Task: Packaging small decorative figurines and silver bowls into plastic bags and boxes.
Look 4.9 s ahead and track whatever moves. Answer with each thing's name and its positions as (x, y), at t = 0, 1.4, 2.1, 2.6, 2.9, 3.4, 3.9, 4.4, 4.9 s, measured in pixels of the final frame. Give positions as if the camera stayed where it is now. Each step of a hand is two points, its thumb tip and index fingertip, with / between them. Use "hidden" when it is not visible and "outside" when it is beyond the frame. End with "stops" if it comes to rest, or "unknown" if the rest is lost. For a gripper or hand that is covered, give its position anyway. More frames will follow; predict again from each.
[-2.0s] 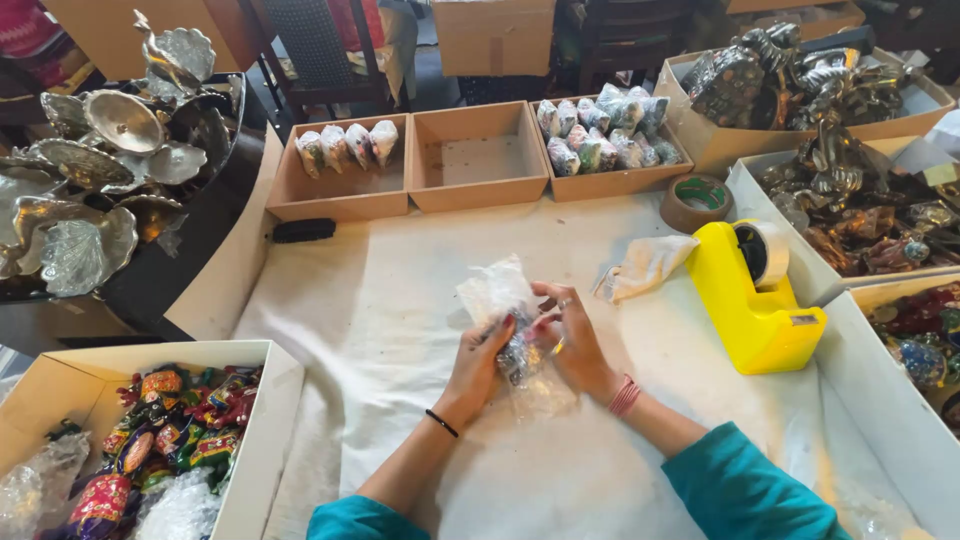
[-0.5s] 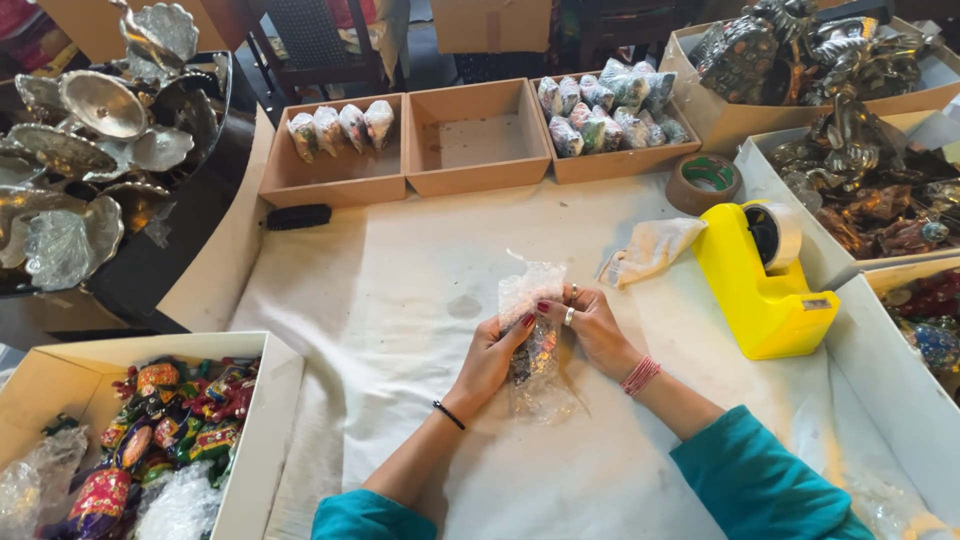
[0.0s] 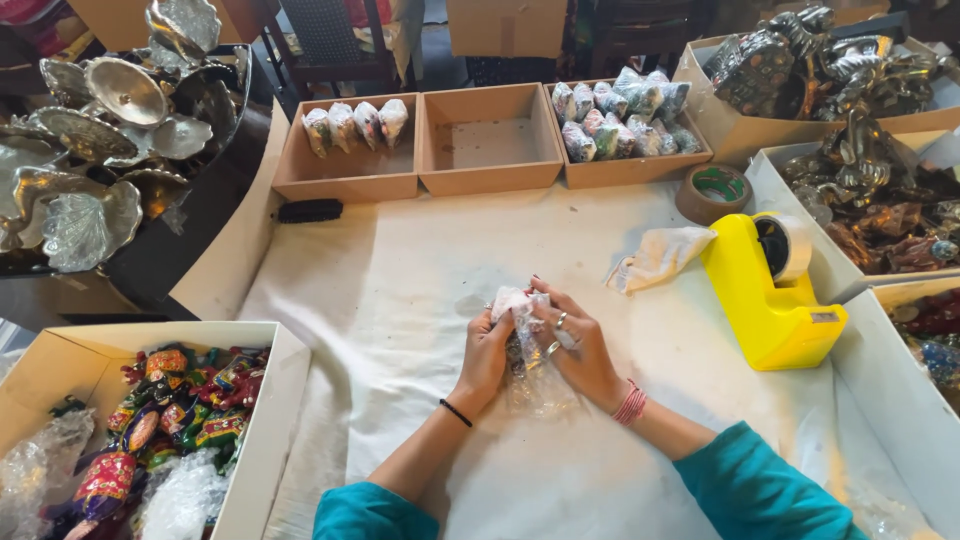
small figurine in clear plastic wrap: (525, 345) (537, 336) (531, 348) (532, 345) (539, 340) (540, 344) (541, 331) stops
left hand: (513, 309)/(528, 300) (532, 317)/(541, 320) (531, 323)/(540, 323) (498, 310)/(527, 287) (513, 312)/(521, 309) (525, 319)/(524, 321) (541, 322)/(539, 313) (572, 366)/(536, 292) (560, 354)/(549, 314)
right hand: (542, 332)/(526, 305) (554, 308)/(566, 306) (548, 316)/(552, 293) (547, 316)/(536, 313) (557, 303)/(539, 297) (555, 304)/(539, 300) (553, 304)/(553, 311) (564, 304)/(555, 303) (576, 329)/(547, 287)

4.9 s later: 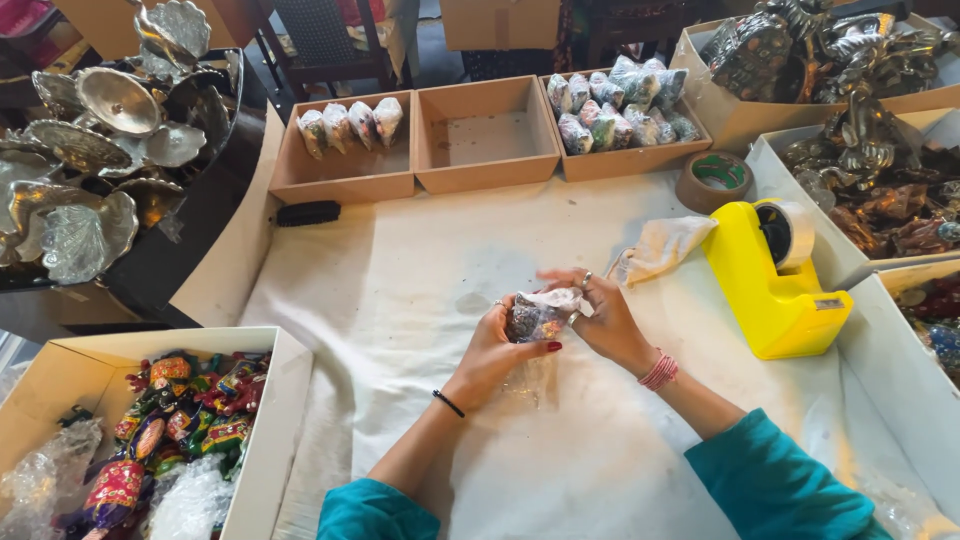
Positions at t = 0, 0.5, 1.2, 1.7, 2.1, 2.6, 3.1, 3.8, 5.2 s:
small figurine in clear plastic wrap: (540, 320) (524, 312) (509, 300) (507, 301) (516, 303) (519, 306) (518, 306) (514, 304) (508, 299)
left hand: (557, 344)/(545, 304) (551, 334)/(532, 289) (522, 319)/(512, 286) (518, 312)/(509, 284) (522, 315)/(519, 296) (536, 321)/(518, 287) (535, 319)/(516, 288) (527, 313)/(508, 287) (518, 303)/(516, 290)
right hand: (573, 318)/(542, 277) (561, 322)/(531, 302) (551, 336)/(517, 304) (557, 335)/(548, 280) (549, 311)/(549, 285) (543, 309)/(545, 303) (549, 308)/(552, 300) (545, 312)/(539, 306) (530, 323)/(539, 322)

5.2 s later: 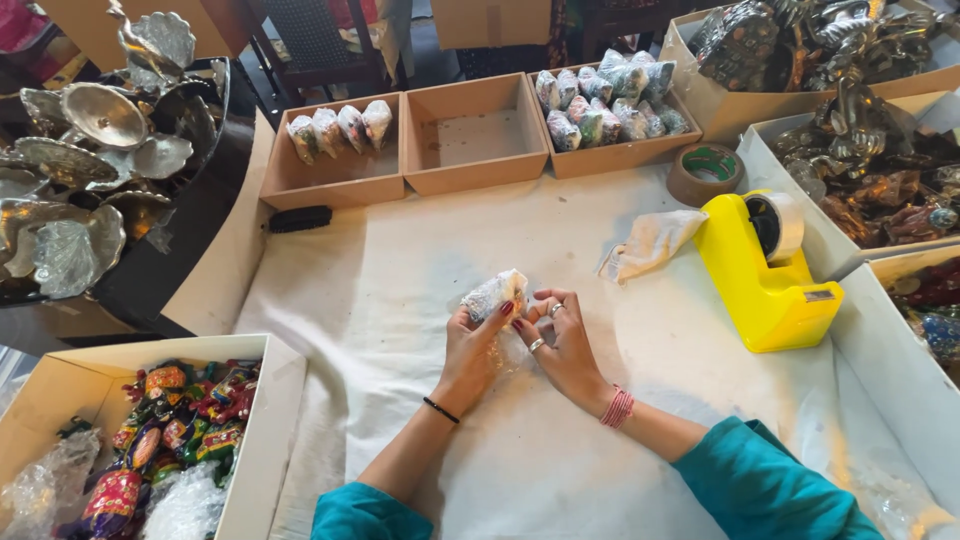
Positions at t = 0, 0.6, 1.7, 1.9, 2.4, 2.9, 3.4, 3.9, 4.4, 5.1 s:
small figurine in clear plastic wrap: (497, 300) (515, 323) (515, 320) (525, 304) (530, 301) (534, 310) (526, 309) (525, 306) (521, 311) (529, 307)
left hand: (506, 304)/(505, 291) (484, 306)/(507, 296) (523, 338)/(521, 309) (516, 322)/(505, 301) (523, 332)/(521, 297) (537, 346)/(535, 307) (533, 337)/(527, 304) (540, 339)/(532, 306) (536, 335)/(531, 304) (538, 340)/(536, 311)
right hand: (519, 323)/(529, 322) (536, 318)/(527, 303) (572, 305)/(559, 279) (613, 250)/(565, 258) (557, 293)/(547, 294) (567, 276)/(562, 285) (546, 301)/(541, 301) (549, 305)/(543, 297) (546, 312)/(535, 299) (576, 308)/(555, 310)

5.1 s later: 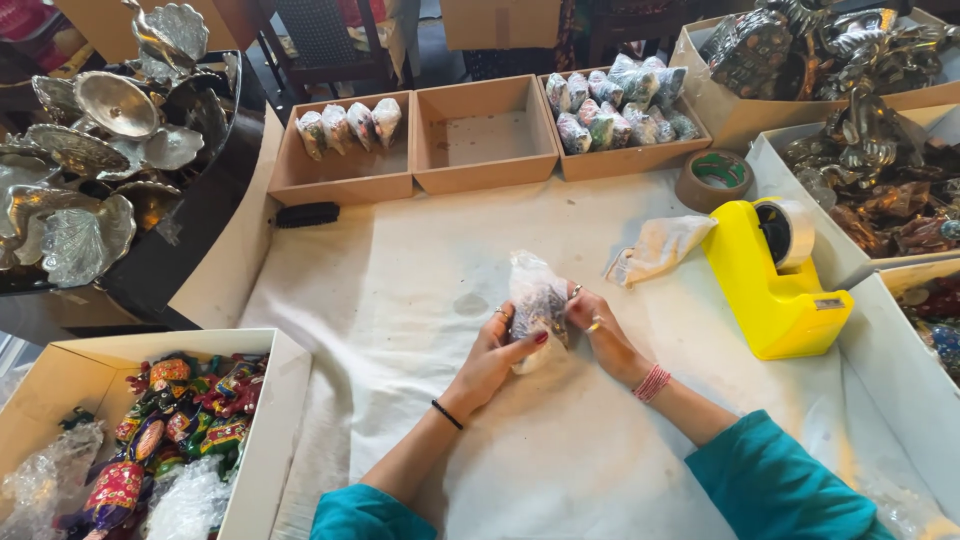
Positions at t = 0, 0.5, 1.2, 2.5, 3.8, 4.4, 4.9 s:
small figurine in clear plastic wrap: (537, 306) (547, 323) (552, 319) (540, 313) (539, 326) (525, 329) (518, 331)
left hand: (546, 338)/(544, 310) (553, 353)/(524, 283) (553, 347)/(543, 306) (547, 338)/(538, 304) (542, 341)/(515, 284) (535, 329)/(505, 285) (517, 338)/(529, 304)
right hand: (584, 308)/(563, 309) (549, 313)/(533, 306) (562, 300)/(556, 295) (559, 303)/(567, 297) (561, 319)/(544, 304) (559, 332)/(537, 321) (532, 359)/(527, 328)

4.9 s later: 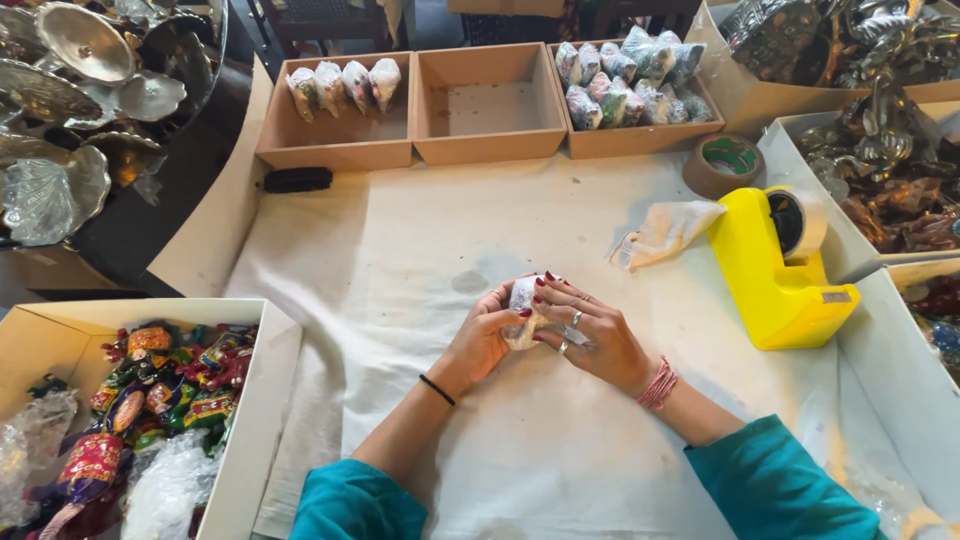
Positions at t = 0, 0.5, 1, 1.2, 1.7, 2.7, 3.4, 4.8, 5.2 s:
small figurine in clear plastic wrap: (523, 307) (525, 306) (532, 306) (533, 303) (537, 300) (541, 307) stops
piece of clear tape: hidden hidden hidden hidden hidden (853, 276) (845, 298) (562, 316) (554, 314)
left hand: (522, 315)/(535, 281) (518, 291)/(528, 281) (535, 309)/(533, 282) (540, 315)/(535, 283) (549, 314)/(539, 282) (549, 314)/(540, 283) (556, 316)/(548, 284) stops
right hand: (538, 337)/(535, 305) (550, 335)/(529, 315) (550, 339)/(549, 336) (559, 340)/(566, 313) (900, 229)/(917, 234) (883, 288)/(874, 290) (858, 309)/(859, 313) (573, 322)/(572, 320) (567, 319)/(562, 310)

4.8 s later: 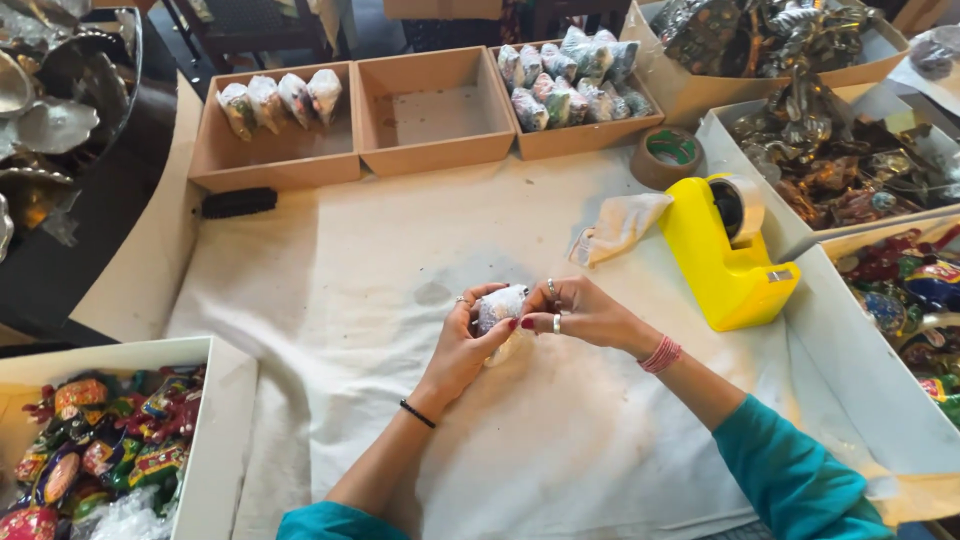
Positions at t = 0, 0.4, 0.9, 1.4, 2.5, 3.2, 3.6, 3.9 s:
left hand: (510, 322)/(504, 288) (511, 322)/(509, 285) (512, 318)/(502, 280) (511, 320)/(499, 278) (503, 312)/(501, 284) (499, 308)/(500, 282) (495, 305)/(495, 281) (510, 317)/(503, 283)
right hand: (530, 322)/(529, 320) (524, 320)/(519, 312) (527, 310)/(523, 302) (529, 311)/(526, 297) (514, 320)/(521, 306) (505, 333)/(522, 306) (500, 340)/(524, 299) (502, 340)/(532, 299)

